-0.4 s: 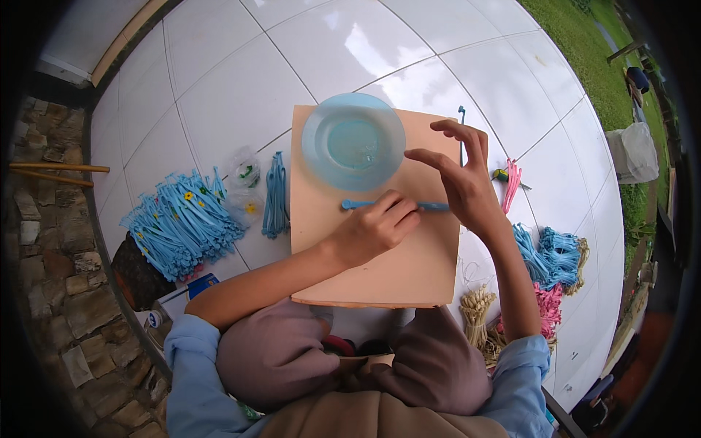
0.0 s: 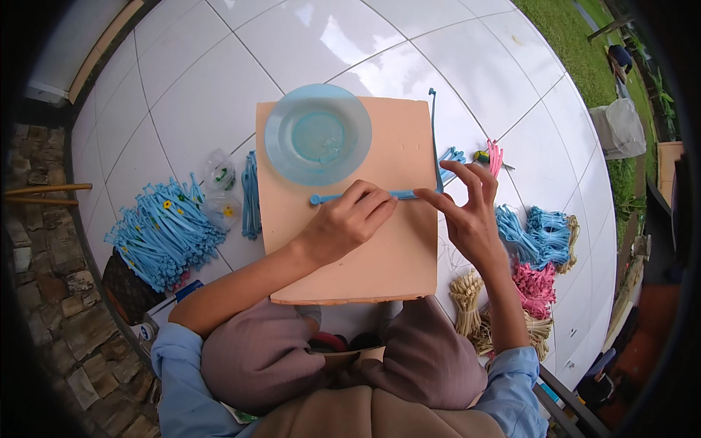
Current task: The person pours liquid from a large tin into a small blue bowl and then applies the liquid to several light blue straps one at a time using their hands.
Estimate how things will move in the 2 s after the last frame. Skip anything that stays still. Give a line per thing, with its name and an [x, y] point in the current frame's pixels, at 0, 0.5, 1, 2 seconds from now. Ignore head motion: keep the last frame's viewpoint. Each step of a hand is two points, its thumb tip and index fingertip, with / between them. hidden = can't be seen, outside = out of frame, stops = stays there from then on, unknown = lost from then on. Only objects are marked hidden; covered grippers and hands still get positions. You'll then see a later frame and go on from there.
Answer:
light blue V-shaped sandal strap: [406, 195] [401, 195] [415, 194] [391, 421]
left hand: [373, 215]/[389, 199] [372, 214]/[388, 197] [372, 211]/[388, 198] [311, 375]/[254, 376]
right hand: [443, 200]/[423, 190] [439, 198]/[420, 189] [440, 182]/[453, 164] outside/[557, 362]

